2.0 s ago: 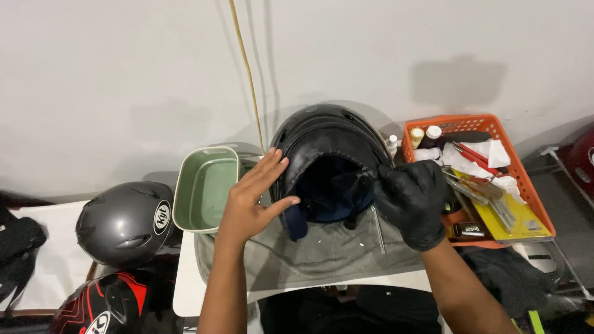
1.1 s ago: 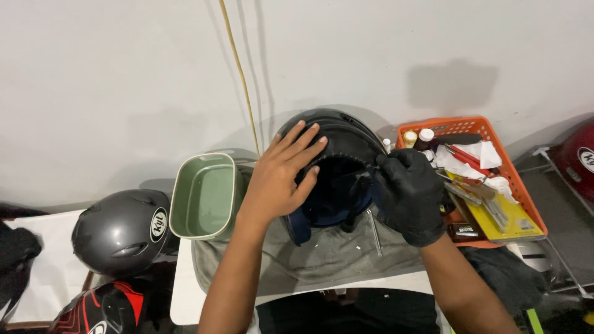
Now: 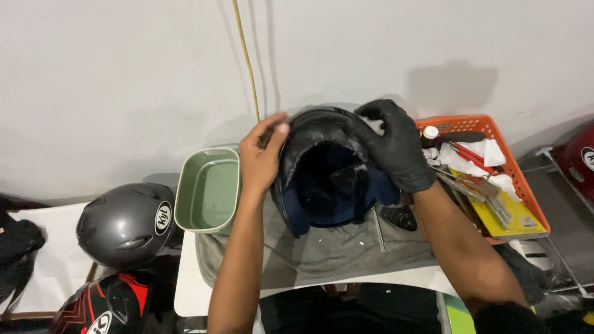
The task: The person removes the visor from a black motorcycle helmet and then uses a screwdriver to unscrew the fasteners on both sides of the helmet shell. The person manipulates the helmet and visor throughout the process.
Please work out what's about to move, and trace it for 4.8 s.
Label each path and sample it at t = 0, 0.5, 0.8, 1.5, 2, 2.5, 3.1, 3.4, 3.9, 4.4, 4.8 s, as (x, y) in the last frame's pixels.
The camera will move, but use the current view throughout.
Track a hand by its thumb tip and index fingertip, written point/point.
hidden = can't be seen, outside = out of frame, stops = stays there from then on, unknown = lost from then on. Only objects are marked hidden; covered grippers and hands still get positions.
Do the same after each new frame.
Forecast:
glossy black motorcycle helmet: (334, 169) (334, 176) (321, 190) (311, 181) (309, 177) (310, 188) (315, 190) (313, 194) (313, 194) (313, 191) (316, 190)
left hand: (287, 125)/(283, 113) (283, 192)/(259, 157) (240, 227)/(248, 164) (267, 195)/(252, 163) (284, 217)/(252, 162) (320, 264)/(272, 188) (320, 253)/(280, 201) (291, 232)/(281, 177) (328, 180)/(325, 137) stops
right hand: (345, 119)/(358, 111) (381, 170)/(380, 130) (392, 215)/(381, 158) (364, 172)/(371, 163) (359, 176)/(369, 168) (368, 182)/(372, 173) (368, 206)/(378, 177) (341, 261)/(341, 250) (306, 243)/(314, 232) (305, 238)/(325, 216) (298, 249)/(316, 225)

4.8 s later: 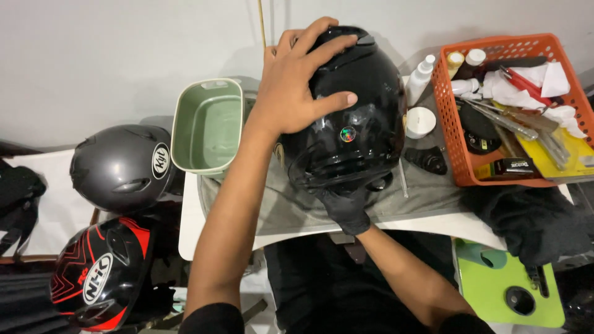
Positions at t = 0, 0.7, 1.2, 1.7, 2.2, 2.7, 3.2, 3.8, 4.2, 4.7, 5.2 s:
right hand: (312, 193)/(333, 166) (331, 188)/(347, 162) (324, 176)/(341, 151) (374, 175)/(364, 148) (395, 164)/(378, 144) (393, 159)/(372, 140) (393, 167)/(379, 151) (392, 164)/(375, 146) (384, 160)/(370, 143) (312, 181)/(328, 161) (347, 178)/(350, 167)

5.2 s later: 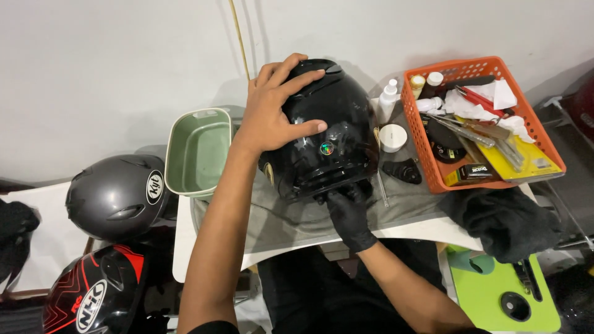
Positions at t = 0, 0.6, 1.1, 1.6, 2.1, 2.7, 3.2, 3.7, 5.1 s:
left hand: (327, 125)/(324, 75) (327, 124)/(324, 74) (329, 124)/(325, 74) (328, 124)/(325, 74) (328, 124)/(325, 74) (249, 163)/(245, 145) (318, 210)/(260, 163) (313, 205)/(266, 158) (246, 184)/(251, 156)
right hand: (329, 192)/(331, 181) (341, 191)/(346, 175) (320, 203)/(326, 186) (296, 201)/(304, 182) (298, 201)/(305, 175) (411, 150)/(410, 137) (383, 192)/(381, 193) (367, 186)/(360, 186) (382, 165)/(399, 131)

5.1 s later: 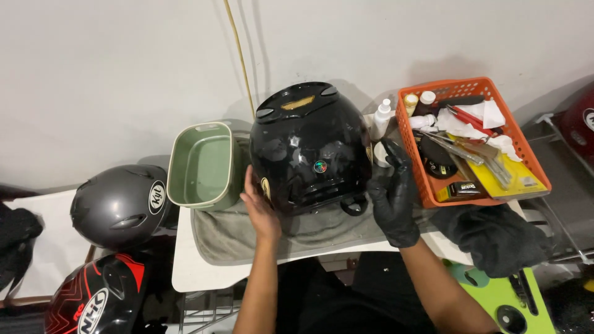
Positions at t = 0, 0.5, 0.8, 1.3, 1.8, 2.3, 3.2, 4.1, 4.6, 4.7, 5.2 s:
glossy black motorcycle helmet: (311, 148) (309, 152) (303, 153) (309, 140) (294, 145) stops
black cloth: (497, 238) (497, 238) (497, 238) (497, 238) (497, 238) (497, 238) (495, 233) (480, 232) (469, 231) stops
left hand: (244, 192)/(249, 165) (247, 158)/(267, 149) (238, 193)/(233, 173) (302, 194)/(243, 173) (279, 196)/(232, 179) (281, 239)/(249, 209) (325, 251)/(321, 243) (331, 243)/(328, 231) (260, 203)/(231, 181) (272, 199)/(241, 177) (298, 223)/(266, 211)
right hand: (372, 176)/(389, 144) (347, 160)/(369, 124) (369, 155)/(373, 130) (388, 155)/(390, 136) (394, 169)/(397, 153) (378, 212)/(379, 208) (488, 228)/(464, 212) unknown

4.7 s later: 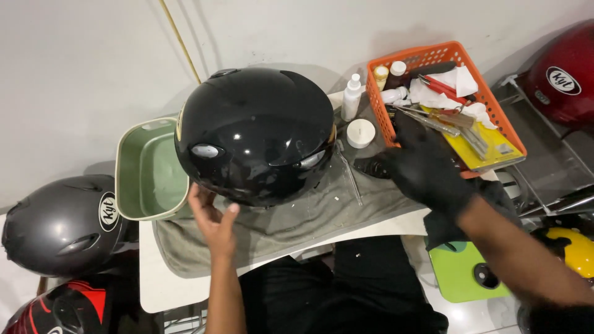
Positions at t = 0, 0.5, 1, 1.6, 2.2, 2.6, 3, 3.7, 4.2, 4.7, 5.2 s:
glossy black motorcycle helmet: (255, 136) (255, 136) (255, 136) (255, 136) (255, 136) (255, 136) (255, 136) (255, 136) (255, 137) (270, 133) (275, 138)
black plastic visor mounting plate: (370, 167) (365, 158) (370, 170) (344, 216) (331, 216) (327, 221) (327, 238) (352, 220) (376, 212) (381, 210) (354, 190)
left hand: (239, 202)/(200, 181) (270, 225)/(233, 216) (337, 206)/(344, 190) (336, 233)/(334, 224) (333, 235)/(323, 222) (324, 239)/(317, 225) (312, 247)/(316, 229) (249, 212)/(221, 208) (248, 204)/(228, 173) (270, 192)/(255, 171) (274, 186)/(264, 165)
right hand: (384, 171)/(380, 161) (365, 169)/(367, 149) (368, 175)/(380, 169) (388, 163)/(377, 156) (379, 143)/(377, 153) (371, 168)/(372, 168) (326, 250)/(321, 226) (331, 233)/(338, 218) (355, 226)/(362, 219) (360, 221)/(365, 212) (321, 200)/(330, 178)

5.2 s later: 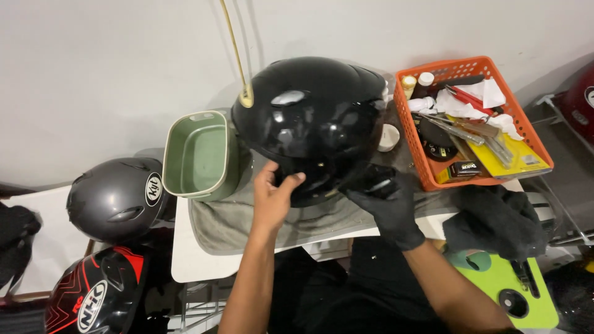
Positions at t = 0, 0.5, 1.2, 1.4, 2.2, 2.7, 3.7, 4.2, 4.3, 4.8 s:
glossy black motorcycle helmet: (309, 130) (315, 123) (305, 149) (305, 149) (306, 151) (301, 152) (302, 149) stops
black plastic visor mounting plate: (377, 180) (372, 163) (339, 180) (335, 181) (328, 177) (322, 175) (324, 168) (322, 166) (323, 168) (330, 165)
left hand: (302, 176)/(296, 157) (311, 171)/(304, 142) (313, 205)/(305, 168) (314, 206)/(305, 166) (314, 207)/(301, 172) (314, 200)/(296, 171) (321, 189)/(315, 172) (318, 191)/(300, 178) (318, 191)/(299, 179) (332, 185)/(320, 176)
right hand: (345, 192)/(355, 173) (348, 176)/(360, 155) (328, 200)/(342, 153) (330, 201)/(342, 156) (328, 197)/(341, 156) (386, 165)/(386, 153) (398, 165)/(401, 172) (404, 160)/(406, 166) (398, 176)/(403, 175) (354, 196)/(358, 189)

